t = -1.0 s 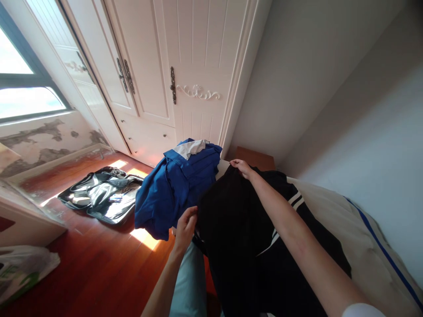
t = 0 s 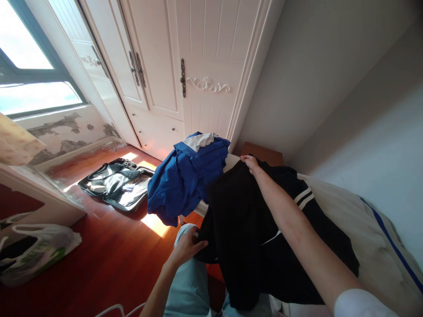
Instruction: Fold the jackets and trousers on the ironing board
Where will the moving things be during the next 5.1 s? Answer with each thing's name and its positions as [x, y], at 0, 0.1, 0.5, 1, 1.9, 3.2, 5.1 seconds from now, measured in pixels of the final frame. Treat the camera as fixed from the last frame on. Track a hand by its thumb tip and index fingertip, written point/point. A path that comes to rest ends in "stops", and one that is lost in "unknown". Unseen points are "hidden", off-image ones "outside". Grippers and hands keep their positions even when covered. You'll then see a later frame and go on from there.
black jacket with white stripes: [264, 231] [264, 230] [263, 232] [263, 230] [261, 229] [257, 233] [253, 229]
right hand: [239, 159]/[240, 158] [239, 159]/[240, 158] [238, 159]/[239, 159] [237, 159]/[238, 161] [241, 170]/[244, 172] [240, 314]/[241, 304] [308, 308]/[310, 295]

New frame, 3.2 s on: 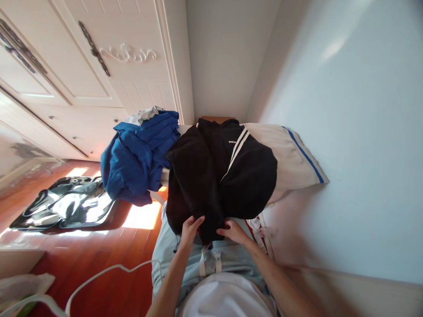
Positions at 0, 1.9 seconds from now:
right hand: [217, 231]/[218, 227] [261, 207]/[264, 201]

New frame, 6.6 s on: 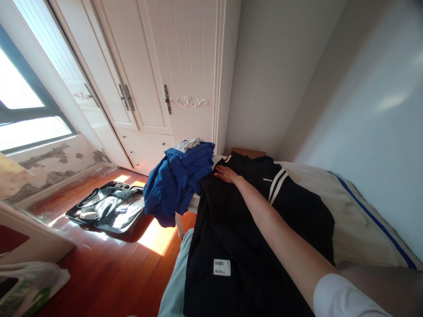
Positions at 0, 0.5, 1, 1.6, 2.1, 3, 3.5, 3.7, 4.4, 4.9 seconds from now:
black jacket with white stripes: [254, 229] [255, 229] [256, 233] [263, 234] [258, 234] [253, 226] [252, 219] [252, 218] [253, 223] [257, 217]
right hand: [214, 174]/[214, 168] [204, 197]/[197, 183] [209, 198]/[204, 183] [228, 201]/[224, 186] [224, 197]/[223, 187] [214, 202]/[212, 188] [236, 275]/[228, 250] [250, 315]/[238, 284] [225, 188]/[225, 181] [220, 161]/[222, 160]

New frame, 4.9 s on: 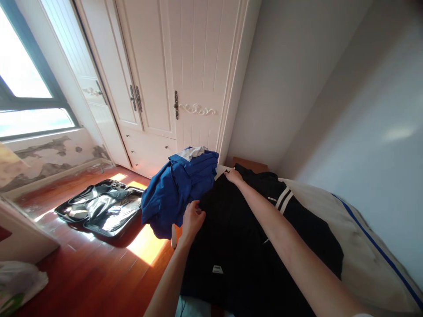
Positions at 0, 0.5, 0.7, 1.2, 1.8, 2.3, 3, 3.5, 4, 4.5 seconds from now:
black jacket with white stripes: [259, 238] [259, 236] [260, 236] [255, 229] [248, 229] [253, 230] [249, 229] [251, 228] [249, 220] [248, 219]
left hand: [200, 212]/[199, 202] [205, 208]/[209, 214] [202, 206]/[206, 210] [210, 189]/[207, 192] [209, 188]/[205, 184] [256, 197]/[251, 185] [251, 198]/[243, 187] [252, 183]/[244, 187] [250, 166]/[247, 168] [248, 162]/[245, 162]
right hand: [224, 173]/[226, 171] [227, 170]/[228, 170] [227, 170]/[229, 170] [225, 163]/[228, 163] [243, 165]/[243, 161] unknown

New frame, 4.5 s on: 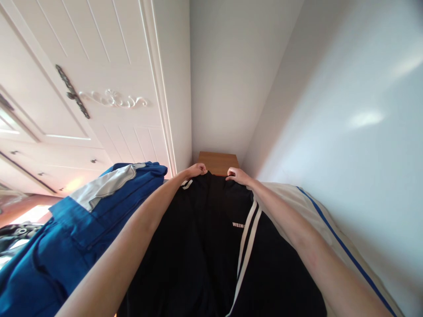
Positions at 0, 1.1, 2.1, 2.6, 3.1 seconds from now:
left hand: [208, 172]/[205, 172] [226, 183]/[220, 183] [231, 173]/[224, 179] [231, 172]/[224, 178] [234, 171]/[230, 175]
right hand: [226, 178]/[229, 177] [228, 234]/[224, 212] unknown

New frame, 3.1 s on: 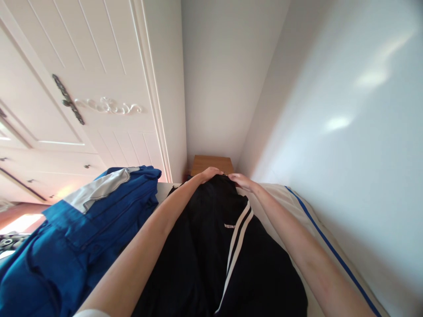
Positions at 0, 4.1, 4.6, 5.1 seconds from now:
black jacket with white stripes: [213, 257] hidden hidden outside

